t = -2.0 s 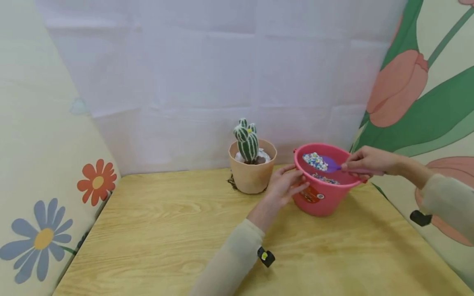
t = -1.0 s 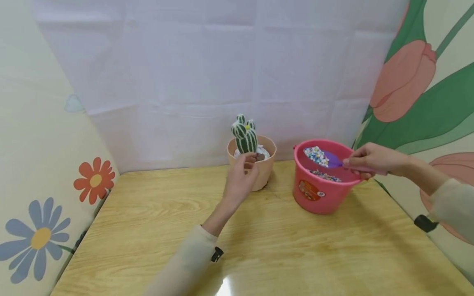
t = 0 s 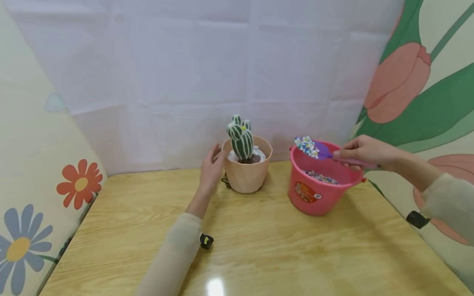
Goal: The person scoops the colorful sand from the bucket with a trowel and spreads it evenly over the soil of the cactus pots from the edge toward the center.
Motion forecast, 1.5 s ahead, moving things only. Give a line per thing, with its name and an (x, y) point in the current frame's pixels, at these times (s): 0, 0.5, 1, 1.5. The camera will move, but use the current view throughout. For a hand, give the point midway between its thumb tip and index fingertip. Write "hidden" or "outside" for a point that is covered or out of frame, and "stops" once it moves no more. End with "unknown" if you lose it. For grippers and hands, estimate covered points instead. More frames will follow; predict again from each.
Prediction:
purple trowel with pink handle: (328, 154) (318, 147) (305, 143) (294, 140)
right hand: (322, 160) (312, 154) (297, 150) (284, 147)

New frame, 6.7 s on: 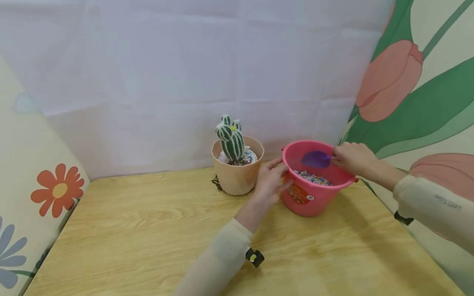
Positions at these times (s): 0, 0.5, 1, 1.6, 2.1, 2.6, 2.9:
purple trowel with pink handle: hidden (321, 165) (317, 169) (314, 171) (313, 174) (317, 175) (319, 176)

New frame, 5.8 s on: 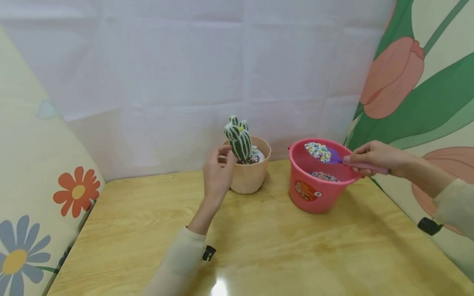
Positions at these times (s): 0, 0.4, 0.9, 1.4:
purple trowel with pink handle: hidden (332, 156) (310, 150) (286, 146)

